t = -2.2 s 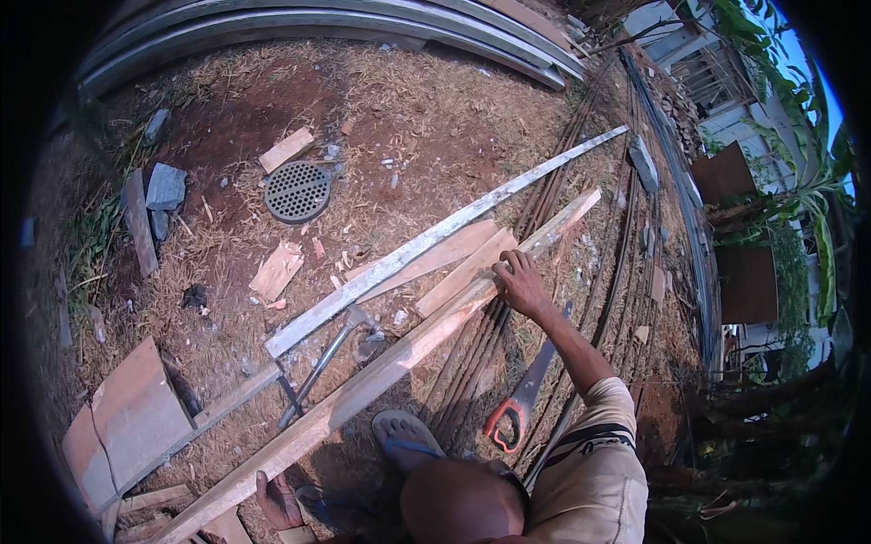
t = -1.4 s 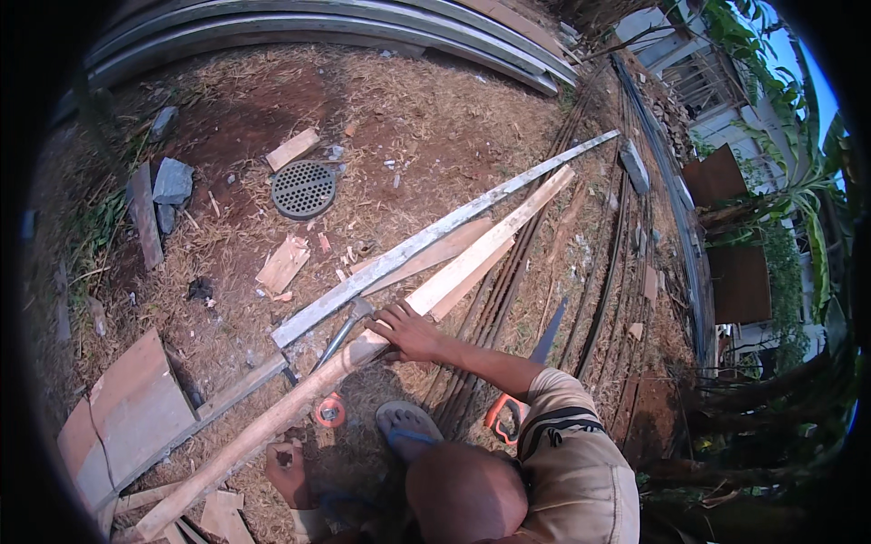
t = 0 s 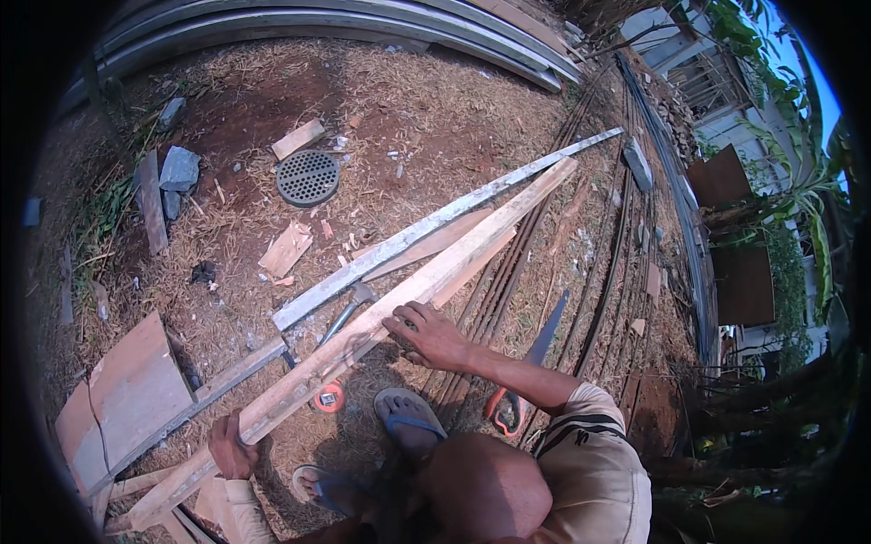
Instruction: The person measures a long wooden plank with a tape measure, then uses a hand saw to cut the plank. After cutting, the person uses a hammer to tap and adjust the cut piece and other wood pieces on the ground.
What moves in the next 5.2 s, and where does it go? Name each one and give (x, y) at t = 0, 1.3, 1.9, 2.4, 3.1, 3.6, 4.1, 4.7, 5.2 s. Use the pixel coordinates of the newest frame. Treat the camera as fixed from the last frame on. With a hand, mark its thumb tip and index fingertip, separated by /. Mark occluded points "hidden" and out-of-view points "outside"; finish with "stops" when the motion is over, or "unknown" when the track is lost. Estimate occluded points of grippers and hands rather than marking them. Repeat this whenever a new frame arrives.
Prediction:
long bare wooden beam: (374, 324) (349, 364) (337, 364) stops
long white-stained wooden beam: (438, 220) (442, 217) (366, 307) (332, 361) (395, 302) (364, 352) (318, 355) (322, 350) (335, 350)
left hand: (252, 440)/(238, 410) (315, 407)/(297, 387) (331, 401)/(300, 372) (288, 408)/(273, 399) (263, 421)/(244, 394) (257, 443)/(226, 420) (267, 423)/(238, 403) stops
right hand: (413, 353)/(387, 320) (412, 249)/(398, 230) (399, 304)/(384, 287) (344, 363)/(322, 328) (413, 303)/(415, 276) (406, 340)/(407, 316) (407, 318)/(418, 294) (409, 313)/(414, 293) (412, 320)/(409, 297)

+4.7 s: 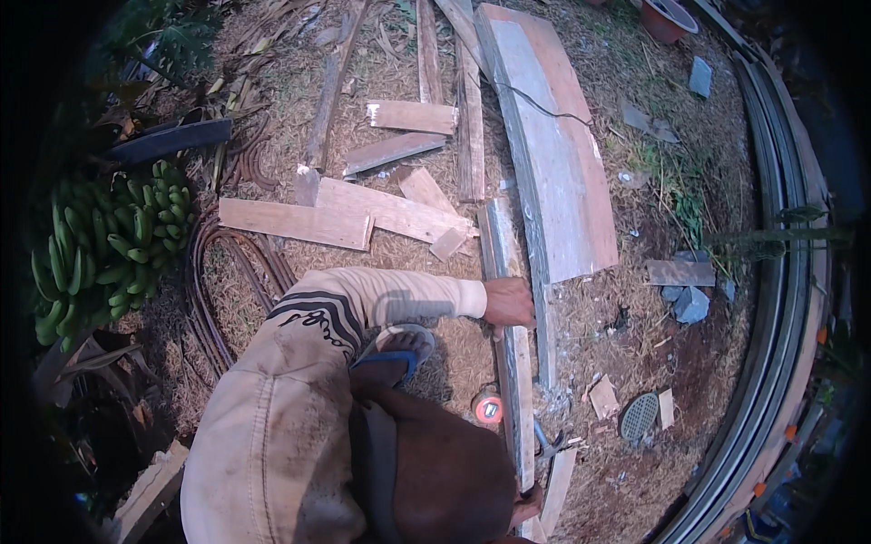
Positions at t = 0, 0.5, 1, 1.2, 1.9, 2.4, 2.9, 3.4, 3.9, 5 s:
long white-stained wooden beam: (523, 405) (517, 418) (518, 417) (518, 417) (546, 405) (560, 396) (547, 418) (541, 410) (536, 451) (536, 451)
left hand: (497, 335)/(517, 320) (494, 332)/(520, 318) (493, 335)/(516, 317) (493, 334)/(516, 317) (537, 338)/(565, 317) (579, 339)/(560, 305) (554, 356)/(568, 330) (547, 355)/(556, 329) (543, 336)/(537, 315) (513, 332)/(544, 326)
right hand: (516, 478)/(529, 485) (511, 478)/(530, 482) (510, 472)/(527, 484) (513, 472)/(531, 482) (531, 484)/(556, 479) (560, 481)/(558, 479) (557, 468)/(554, 465) (541, 468)/(543, 465) (547, 447)/(533, 452) (536, 463)/(544, 463)

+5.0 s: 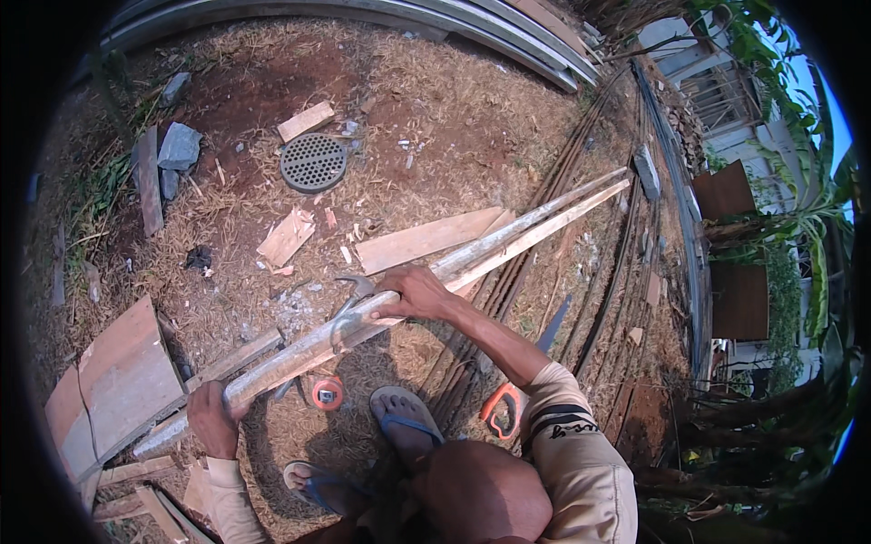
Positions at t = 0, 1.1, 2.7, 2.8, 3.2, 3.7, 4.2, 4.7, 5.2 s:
long bare wooden beam: (381, 325) (344, 339) (368, 419) (369, 420) (365, 424) (373, 422) (349, 399) (347, 402) (332, 409)
long white-stained wooden beam: (361, 320) (296, 321) (256, 351) stops
claw hammer: (347, 302) (347, 302) (313, 376) (313, 376) (302, 390) (309, 402) (321, 398) (327, 373) (355, 358)
orange tape measure: (325, 393) (325, 393) (325, 393) (325, 393) (293, 398) (234, 411) stops
left hand: (242, 407)/(220, 387) (231, 375)/(210, 345) (308, 480)/(292, 456) (309, 482)/(294, 457) (306, 485)/(292, 460) (311, 482)/(300, 460) (293, 452)/(278, 430) stops
right hand: (375, 317)/(380, 291) (360, 347)/(354, 319) (349, 382)/(316, 373) (352, 386)/(317, 378) (336, 369)/(310, 360) (348, 371)/(314, 377) (349, 361)/(336, 350) (358, 310)/(369, 326) (430, 287)/(407, 311)

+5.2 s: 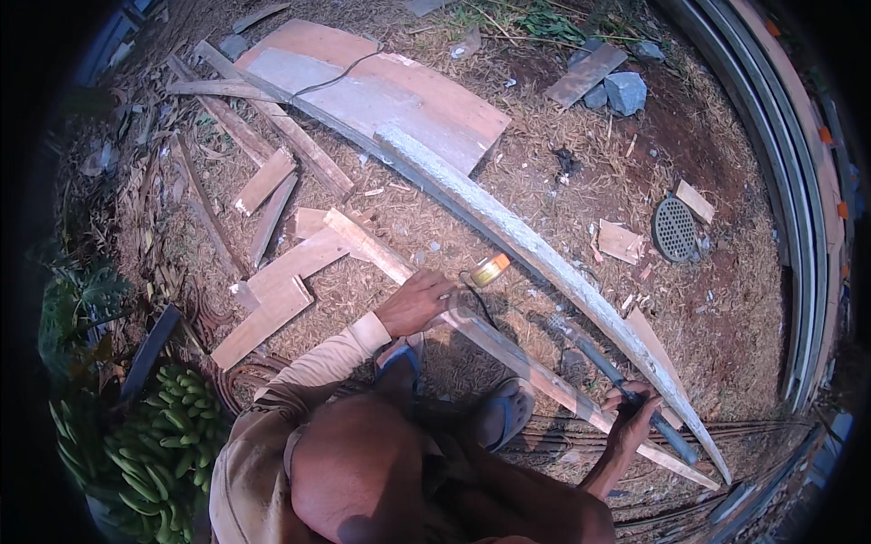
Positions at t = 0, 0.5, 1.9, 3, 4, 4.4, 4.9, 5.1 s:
long bare wooden beam: (506, 352) (510, 349) (521, 365) stops
long white-stained wooden beam: (544, 260) (544, 260) (525, 293) (524, 300) (567, 341) (575, 340) stops
claw hammer: (610, 373) (609, 366) (605, 336) (541, 325) (615, 416) (595, 439) (566, 477) (559, 470)
left hand: (440, 320)/(460, 301) (443, 315)/(464, 292) (412, 212)/(435, 204) (450, 216)/(452, 241) (437, 254)/(431, 221) (424, 221)/(434, 219) stops
right hand: (663, 397)/(628, 385) (646, 408)/(624, 389) (592, 387)/(603, 363) (550, 361)/(567, 333) (595, 437)/(617, 424) (575, 452)/(574, 447) (557, 478)/(546, 479) (548, 470)/(539, 470)

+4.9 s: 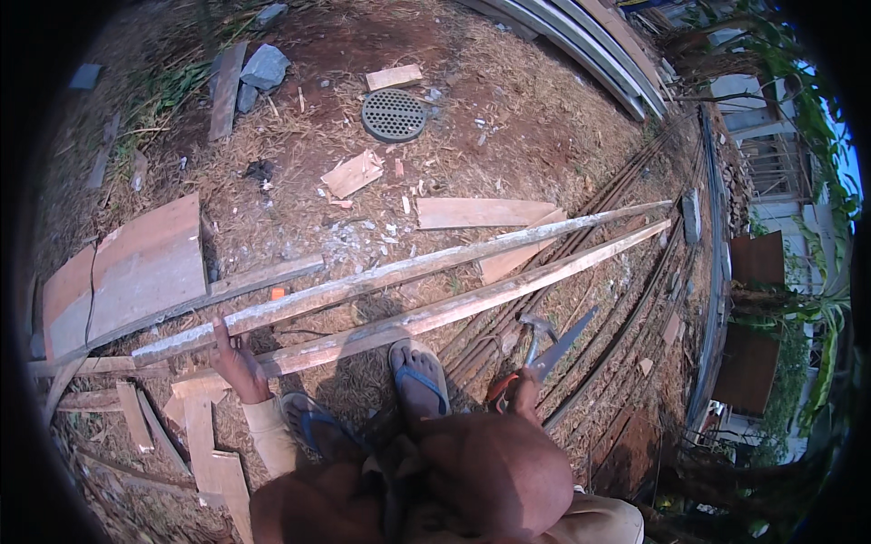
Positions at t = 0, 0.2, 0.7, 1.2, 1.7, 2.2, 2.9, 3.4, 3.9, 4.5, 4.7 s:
long white-stained wooden beam: (381, 276) (382, 281) (398, 296) (404, 295) (410, 288) (408, 292) (402, 267) (410, 275) (424, 277) (411, 327) (410, 321)
claw hammer: (528, 356) (521, 356) (554, 332) (549, 276) (587, 258) (623, 259) (614, 270) (535, 340) (527, 337) stops
left hand: (215, 324)/(219, 314) (211, 329)/(215, 318) (203, 343)/(213, 347) (208, 347)/(217, 353) (209, 345)/(217, 352) (218, 344)/(216, 340) (203, 330)/(204, 319) (201, 339)/(205, 329) (201, 343)/(209, 337) (151, 389)/(141, 401) (143, 385)/(132, 399)
right hand: (526, 363)/(520, 372) (515, 364)/(510, 371) (547, 346)/(544, 347) (554, 293)/(561, 265) (583, 282)/(592, 258) (613, 264)/(617, 259) (604, 274)/(601, 275) (544, 328)/(564, 318) (540, 244)/(533, 227) (518, 292)/(504, 272) (507, 303)/(492, 277)

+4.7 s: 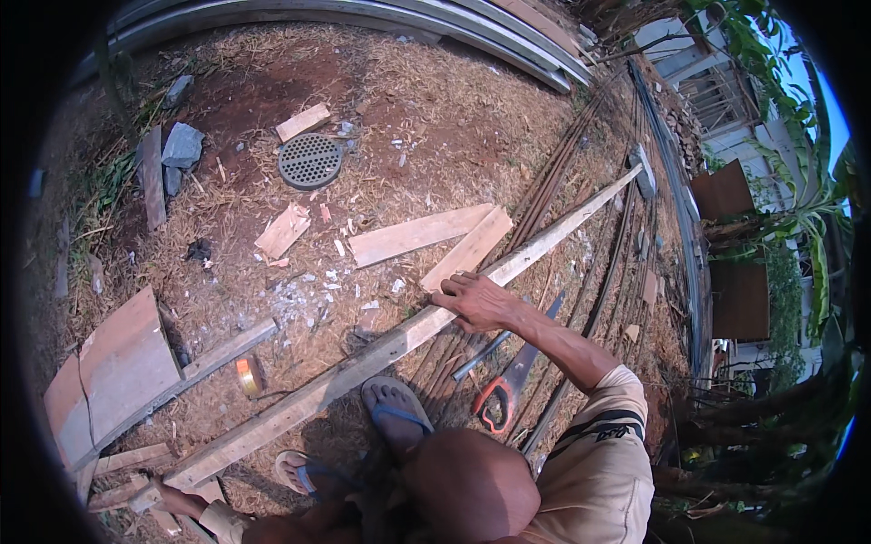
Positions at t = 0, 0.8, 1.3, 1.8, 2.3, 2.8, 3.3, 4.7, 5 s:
long bare wooden beam: (384, 357) (384, 357) (384, 357) (384, 357) (384, 357) (346, 352) (333, 356) (337, 347) (343, 324)
long white-stained wooden beam: (370, 360) (283, 397) (298, 381) (307, 377) (329, 370) (298, 409) (280, 420) (284, 413) (299, 378)
left hand: (153, 473)/(149, 489) (202, 428)/(188, 475) (226, 416)/(208, 465) (227, 414)/(212, 461) (229, 413)/(212, 463) (228, 414)/(211, 463) (170, 481)/(168, 459) (165, 468)/(181, 438) (169, 495)/(160, 453)
right hand: (461, 319)/(438, 297) (372, 318)/(349, 303) (362, 308)/(344, 291) (369, 301)/(356, 283) (429, 279)/(421, 260) (315, 404)/(292, 377) (316, 395)/(306, 376) stops

